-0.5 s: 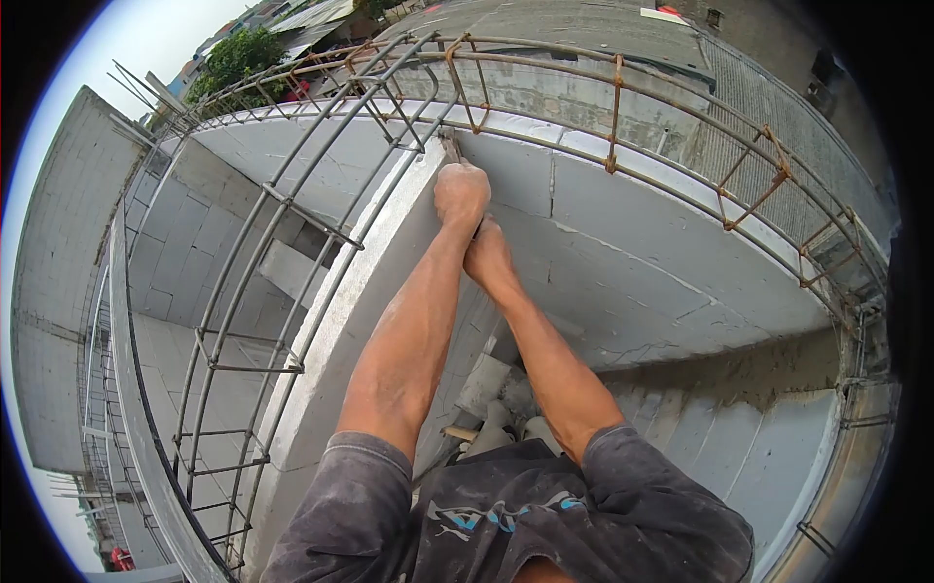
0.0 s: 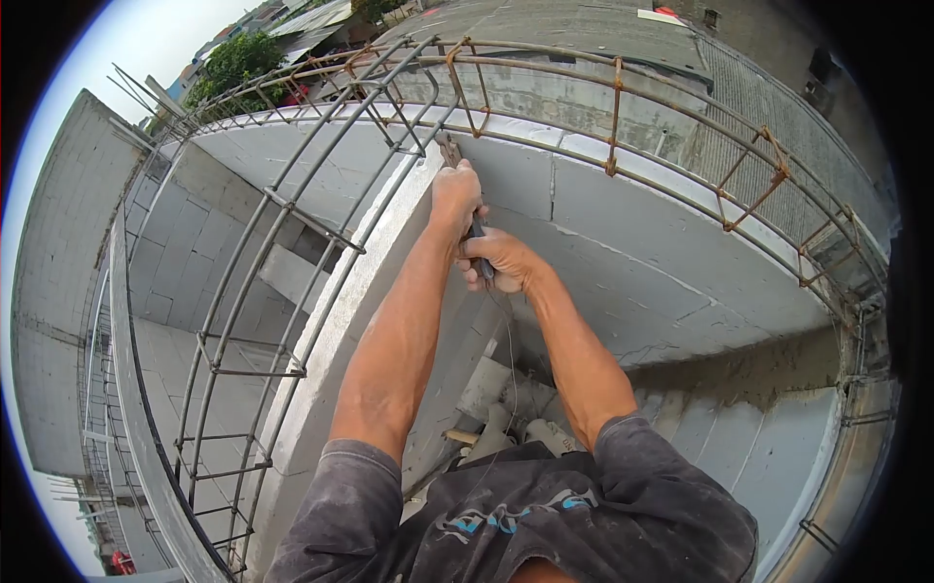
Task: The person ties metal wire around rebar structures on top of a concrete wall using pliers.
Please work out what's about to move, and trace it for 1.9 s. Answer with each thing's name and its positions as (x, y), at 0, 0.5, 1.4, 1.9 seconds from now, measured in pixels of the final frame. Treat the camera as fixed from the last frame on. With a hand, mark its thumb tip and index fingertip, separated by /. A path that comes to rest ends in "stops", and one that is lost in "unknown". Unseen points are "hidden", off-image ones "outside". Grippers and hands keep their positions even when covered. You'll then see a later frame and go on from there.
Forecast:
metal pliers with dark handles: (468, 213) (470, 201) (464, 176) (467, 207)
thin metal tie wire: (509, 328) (497, 314) (489, 299) (471, 309)
left hand: (465, 161)/(477, 179) (468, 156)/(480, 176) (476, 161)/(458, 183) (478, 170)/(466, 183)
right hand: (458, 237)/(456, 246) (470, 224)/(476, 239) (470, 224)/(474, 233) (473, 201)/(464, 234)

